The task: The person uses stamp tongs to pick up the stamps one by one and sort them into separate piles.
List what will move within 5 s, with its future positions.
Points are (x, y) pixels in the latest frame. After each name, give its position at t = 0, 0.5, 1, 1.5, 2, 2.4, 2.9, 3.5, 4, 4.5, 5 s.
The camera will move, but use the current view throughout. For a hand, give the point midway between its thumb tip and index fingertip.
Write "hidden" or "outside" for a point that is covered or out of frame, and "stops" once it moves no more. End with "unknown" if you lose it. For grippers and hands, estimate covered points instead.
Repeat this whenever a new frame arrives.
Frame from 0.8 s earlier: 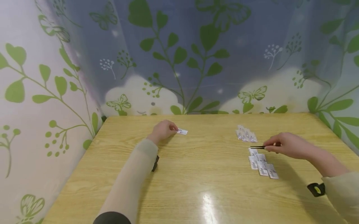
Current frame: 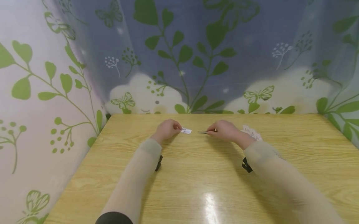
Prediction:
black stamp tongs: (206, 132) (201, 133) (197, 133) (196, 129) (197, 130) (198, 131) (199, 131) (197, 132) (197, 132) (206, 127) (227, 133)
white printed stamp: (186, 131) (187, 131) (186, 130) (185, 130) (186, 131) (186, 131) (186, 131) (186, 131) (186, 131) (195, 126) (214, 133)
left hand: (181, 130) (181, 130) (181, 130) (181, 130) (181, 130) (181, 130) (181, 130) (181, 130) (181, 130) (179, 128) (192, 138)
right hand: (206, 132) (200, 133) (197, 133) (196, 129) (196, 130) (198, 131) (198, 132) (197, 132) (196, 131) (206, 126) (227, 132)

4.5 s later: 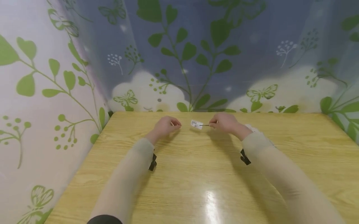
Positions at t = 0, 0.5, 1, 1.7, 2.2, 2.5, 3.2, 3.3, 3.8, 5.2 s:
black stamp tongs: (209, 125) (229, 132) (235, 156) (229, 164) (233, 168) (232, 169) (227, 158) (227, 159) (228, 162) (274, 167)
white printed stamp: (197, 124) (216, 131) (220, 157) (216, 167) (216, 167) (216, 167) (215, 164) (215, 164) (215, 163) (257, 168)
left hand: (181, 126) (194, 136) (207, 150) (211, 163) (212, 163) (212, 164) (211, 161) (211, 161) (210, 161) (193, 154)
right hand: (209, 125) (229, 131) (233, 153) (228, 161) (230, 166) (230, 166) (227, 158) (226, 158) (226, 160) (269, 165)

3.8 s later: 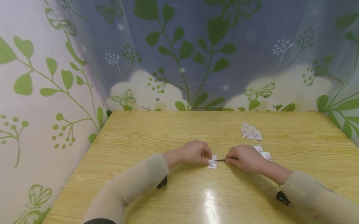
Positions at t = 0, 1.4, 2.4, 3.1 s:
black stamp tongs: (225, 160) (271, 165) (282, 168) hidden
white printed stamp: (213, 162) (254, 166) (259, 171) (259, 171)
left hand: (208, 159) (191, 152) (168, 153) unknown
right hand: (224, 158) (266, 163) (278, 166) unknown

